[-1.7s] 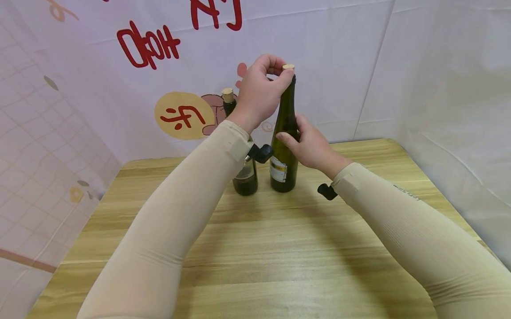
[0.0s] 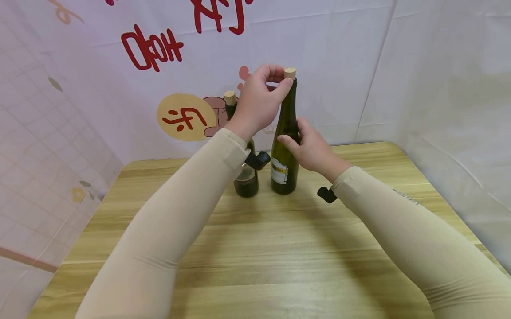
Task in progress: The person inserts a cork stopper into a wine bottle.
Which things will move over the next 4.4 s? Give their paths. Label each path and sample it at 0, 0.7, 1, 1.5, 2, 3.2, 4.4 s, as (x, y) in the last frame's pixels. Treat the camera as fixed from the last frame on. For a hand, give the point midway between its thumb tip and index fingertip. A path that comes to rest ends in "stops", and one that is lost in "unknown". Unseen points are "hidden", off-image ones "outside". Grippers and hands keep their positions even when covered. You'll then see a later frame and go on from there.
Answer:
left hand: (291, 76) (288, 91) (289, 112) (281, 150) (273, 176) (237, 205) (212, 184)
right hand: (283, 131) (282, 131) (284, 131) (282, 130) (282, 131) (287, 144) (313, 166)

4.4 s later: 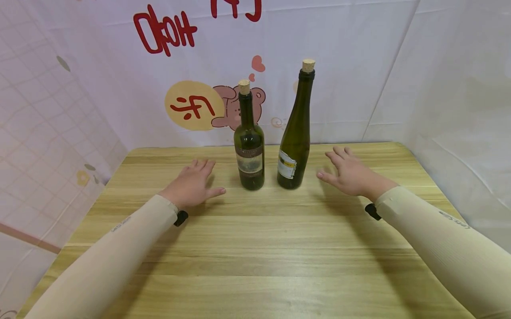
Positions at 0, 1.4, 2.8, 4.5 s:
tan cork stopper: (244, 87) (244, 87) (244, 87) (224, 90)

